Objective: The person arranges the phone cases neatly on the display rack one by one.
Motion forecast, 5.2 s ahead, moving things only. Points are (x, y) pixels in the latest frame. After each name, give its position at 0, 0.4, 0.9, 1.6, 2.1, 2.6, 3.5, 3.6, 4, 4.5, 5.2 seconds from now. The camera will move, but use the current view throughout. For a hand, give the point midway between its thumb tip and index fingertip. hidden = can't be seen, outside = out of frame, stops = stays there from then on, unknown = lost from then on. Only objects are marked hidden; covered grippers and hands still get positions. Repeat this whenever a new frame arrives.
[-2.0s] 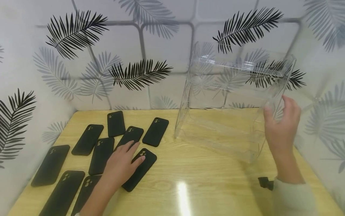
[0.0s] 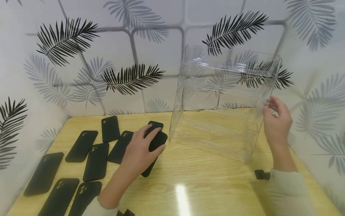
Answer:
black phone case: (151, 153) (175, 125) (212, 96) (241, 75) (251, 64) (251, 70) stops
left hand: (165, 135) (185, 112) (218, 84) (245, 62) (254, 51) (254, 58) (251, 56) (249, 55) (228, 63) (196, 89) (164, 118)

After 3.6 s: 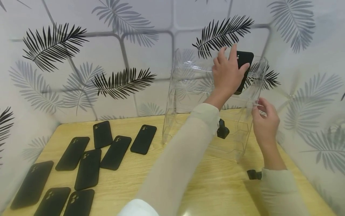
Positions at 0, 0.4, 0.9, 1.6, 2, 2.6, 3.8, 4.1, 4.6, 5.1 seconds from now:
black phone case: (143, 139) (143, 139) (143, 139) (143, 139) (143, 140) (144, 140) (153, 117) (159, 108) (179, 88) (196, 75)
left hand: (237, 58) (218, 65) (187, 91) (157, 121) (155, 126) (156, 126) (163, 103) (168, 95) (187, 76) (202, 62)

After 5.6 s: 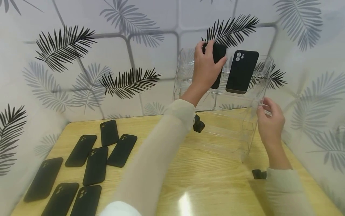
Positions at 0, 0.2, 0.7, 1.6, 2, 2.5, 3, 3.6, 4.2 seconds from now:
black phone case: (213, 65) (218, 63) (219, 68) stops
left hand: (217, 53) (221, 52) (224, 55) unknown

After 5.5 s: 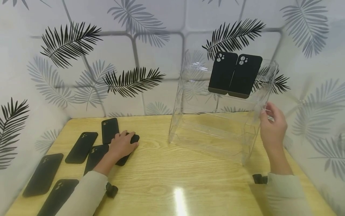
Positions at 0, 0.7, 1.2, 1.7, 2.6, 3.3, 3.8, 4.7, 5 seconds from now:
black phone case: (126, 149) (129, 146) (135, 142) (145, 138) (177, 102) (195, 65) (201, 56) (202, 69) (202, 70)
left hand: (140, 134) (141, 130) (146, 126) (157, 123) (186, 90) (202, 55) (208, 47) (210, 57) (210, 58)

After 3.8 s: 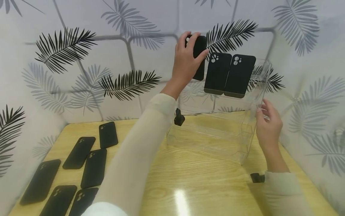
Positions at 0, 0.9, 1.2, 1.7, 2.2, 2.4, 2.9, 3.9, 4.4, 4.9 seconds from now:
black phone case: (196, 58) (197, 70) stops
black phone case: (83, 203) (83, 203) (83, 203) (83, 203) (83, 203) (83, 203) (83, 203) (83, 203) outside outside
left hand: (202, 48) (204, 58) (205, 59) (201, 57) (180, 76) (169, 90) (140, 118) (103, 176) (106, 186) (114, 183)

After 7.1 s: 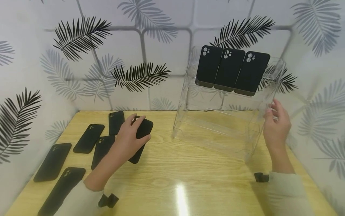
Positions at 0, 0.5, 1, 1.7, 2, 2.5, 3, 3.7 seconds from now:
black phone case: (139, 139) (158, 124) (192, 109) (236, 94) (244, 91) (246, 92) (247, 96) (246, 96)
left hand: (151, 125) (169, 111) (199, 97) (240, 84) (248, 82) (250, 82) (250, 85) (246, 85)

